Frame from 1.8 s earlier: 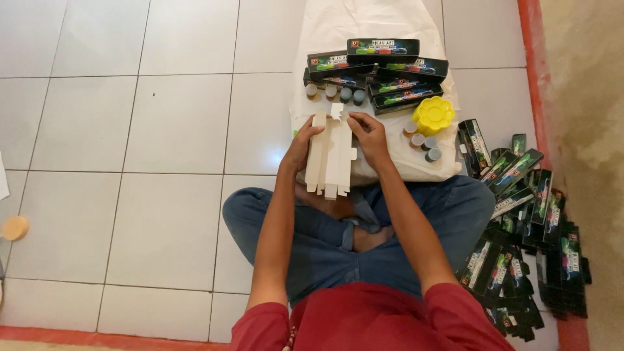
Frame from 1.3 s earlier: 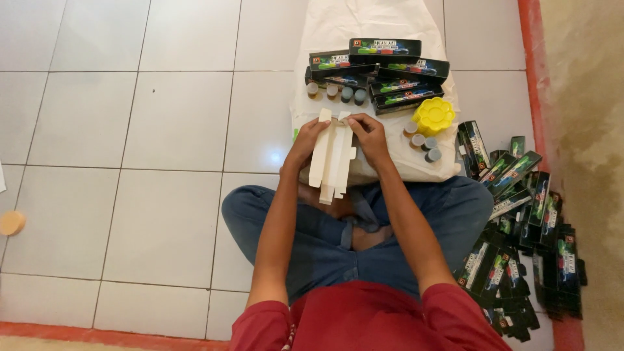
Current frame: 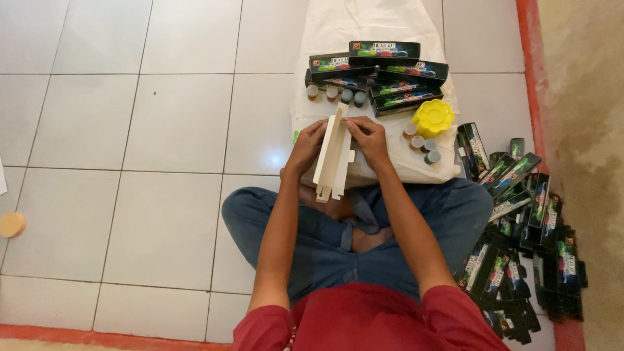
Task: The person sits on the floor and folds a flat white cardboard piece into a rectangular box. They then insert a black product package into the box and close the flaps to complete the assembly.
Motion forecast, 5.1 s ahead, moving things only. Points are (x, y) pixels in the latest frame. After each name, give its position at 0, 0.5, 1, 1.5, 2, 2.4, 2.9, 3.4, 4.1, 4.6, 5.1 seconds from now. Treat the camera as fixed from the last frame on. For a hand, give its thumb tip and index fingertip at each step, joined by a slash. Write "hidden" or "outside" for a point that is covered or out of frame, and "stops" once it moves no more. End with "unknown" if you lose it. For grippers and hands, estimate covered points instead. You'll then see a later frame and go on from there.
black printed cardboard box with white interior: (333, 156) (337, 162) (328, 161) (325, 161) (320, 159) (318, 160) (318, 163) (320, 164) (319, 162) (318, 160) (312, 158)
left hand: (327, 123)/(332, 118) (332, 126)/(336, 122) (333, 124)/(339, 125) (330, 123)/(336, 126) (323, 126)/(330, 129) (321, 125)/(330, 128) (325, 124)/(332, 124) (324, 126)/(326, 133) stops
right hand: (345, 122)/(343, 118) (343, 127)/(342, 125) (341, 127)/(341, 124) (344, 126)/(352, 114) (341, 128)/(342, 126) (339, 131)/(340, 127) (341, 129)/(341, 129) (338, 132)/(338, 128) (338, 132)/(339, 136) stops

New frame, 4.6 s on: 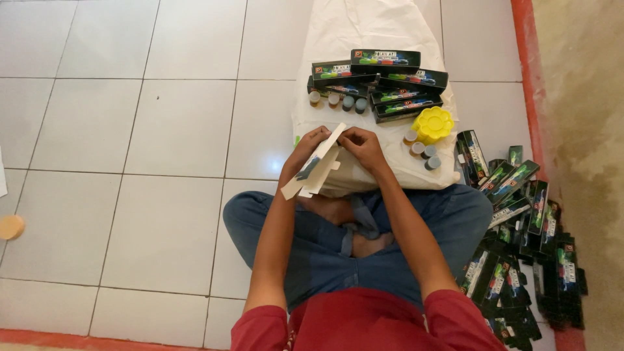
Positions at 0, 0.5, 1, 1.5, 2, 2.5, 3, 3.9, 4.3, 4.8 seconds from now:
black printed cardboard box with white interior: (317, 164) (312, 161) (322, 165) (323, 165) (329, 162) (328, 159) (318, 139) (343, 145) (349, 152) (344, 156)
left hand: (331, 133)/(329, 140) (326, 129)/(327, 138) (335, 136)/(333, 142) (331, 134)/(332, 140) (337, 137)/(336, 141) (326, 129)/(336, 130) (340, 144)/(326, 132) (334, 174)/(343, 173) (339, 180)/(348, 179) (350, 138)/(338, 117)
right hand: (336, 137)/(337, 139) (337, 141)/(337, 139) (337, 140)/(341, 140) (337, 142)/(339, 143) (337, 138)/(341, 139) (345, 138)/(345, 140) (352, 130)/(351, 136) (358, 122)/(355, 111) (356, 122)/(356, 119) (346, 128)/(349, 122)

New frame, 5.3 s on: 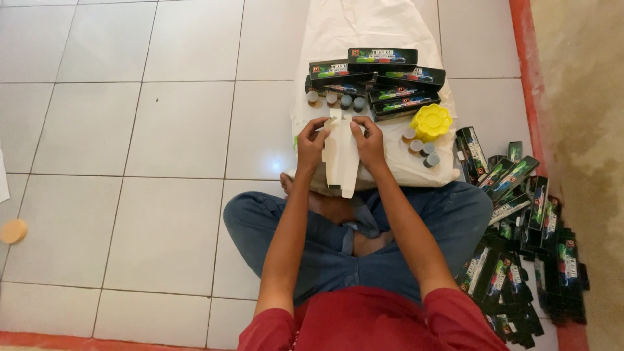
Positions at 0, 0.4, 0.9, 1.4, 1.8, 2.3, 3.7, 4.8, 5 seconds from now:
right hand: (353, 121)/(351, 118) (354, 124)/(352, 119) (348, 128)/(344, 125) stops

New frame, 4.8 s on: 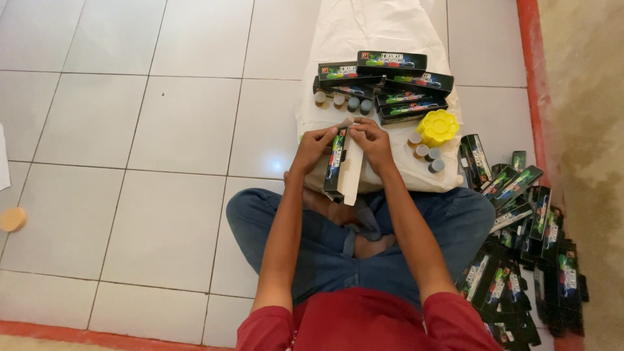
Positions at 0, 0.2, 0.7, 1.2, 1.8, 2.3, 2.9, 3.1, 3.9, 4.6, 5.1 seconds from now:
left hand: (340, 129)/(340, 126) (343, 130)/(343, 127) (344, 129)/(345, 127) (338, 130)/(343, 128) (338, 129)/(338, 131) (341, 134)/(340, 135) (342, 137)/(338, 140) (338, 135)/(335, 138) (341, 135)/(337, 138) (344, 138)/(339, 142) (339, 135)/(337, 137)
right hand: (349, 131)/(349, 126) (350, 132)/(351, 127) (348, 133)/(350, 127) (349, 131)/(354, 125) (344, 135)/(345, 129) (344, 138)/(343, 130) (342, 140)/(343, 136) stops

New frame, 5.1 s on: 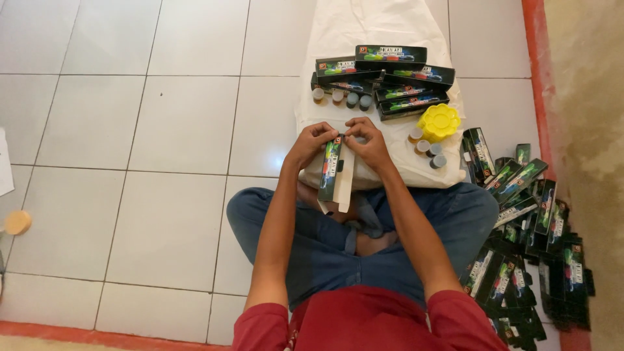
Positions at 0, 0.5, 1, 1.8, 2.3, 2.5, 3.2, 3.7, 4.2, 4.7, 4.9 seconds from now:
black printed cardboard box with white interior: (335, 171) (341, 171) (317, 115) (326, 139) (327, 147) (326, 142) (333, 143) (327, 142) (322, 144) (324, 145) (330, 142)
left hand: (339, 132)/(337, 133) (343, 133)/(340, 138) (272, 122)/(269, 115) (309, 167)/(297, 153) (308, 172)/(298, 160) (308, 169)/(296, 158) (317, 174)/(311, 165) (313, 171)/(302, 162) (303, 171)/(291, 158) (300, 169)/(291, 157) (312, 171)/(300, 160)
right hand: (343, 138)/(344, 134) (343, 137)/(344, 130) (378, 114)/(362, 117) (365, 117)/(359, 120) (362, 116)/(358, 118) (366, 118)/(359, 115) (355, 123)/(358, 113) (360, 120)/(358, 114) (360, 125)/(356, 124) (362, 130)/(358, 127) (365, 126)/(362, 123)

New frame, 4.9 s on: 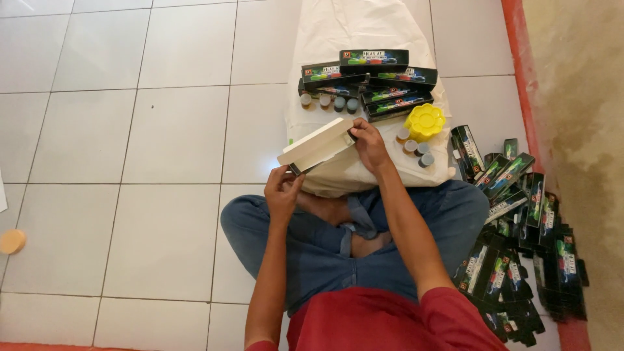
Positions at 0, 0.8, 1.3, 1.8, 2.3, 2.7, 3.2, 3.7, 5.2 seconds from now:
left hand: (302, 176)/(289, 165) (305, 170)/(296, 163) (304, 171)/(295, 164) (296, 169)/(287, 160) (305, 173)/(298, 165) (310, 179)/(309, 163) (305, 173)/(302, 159) (307, 177)/(304, 161) (283, 144)/(279, 142)
right hand: (351, 130)/(349, 127) (347, 127)/(346, 117) (343, 127)/(347, 115) (342, 136)/(342, 126) (341, 130)/(339, 123) (342, 132)/(343, 125) (344, 129)/(346, 124) stops

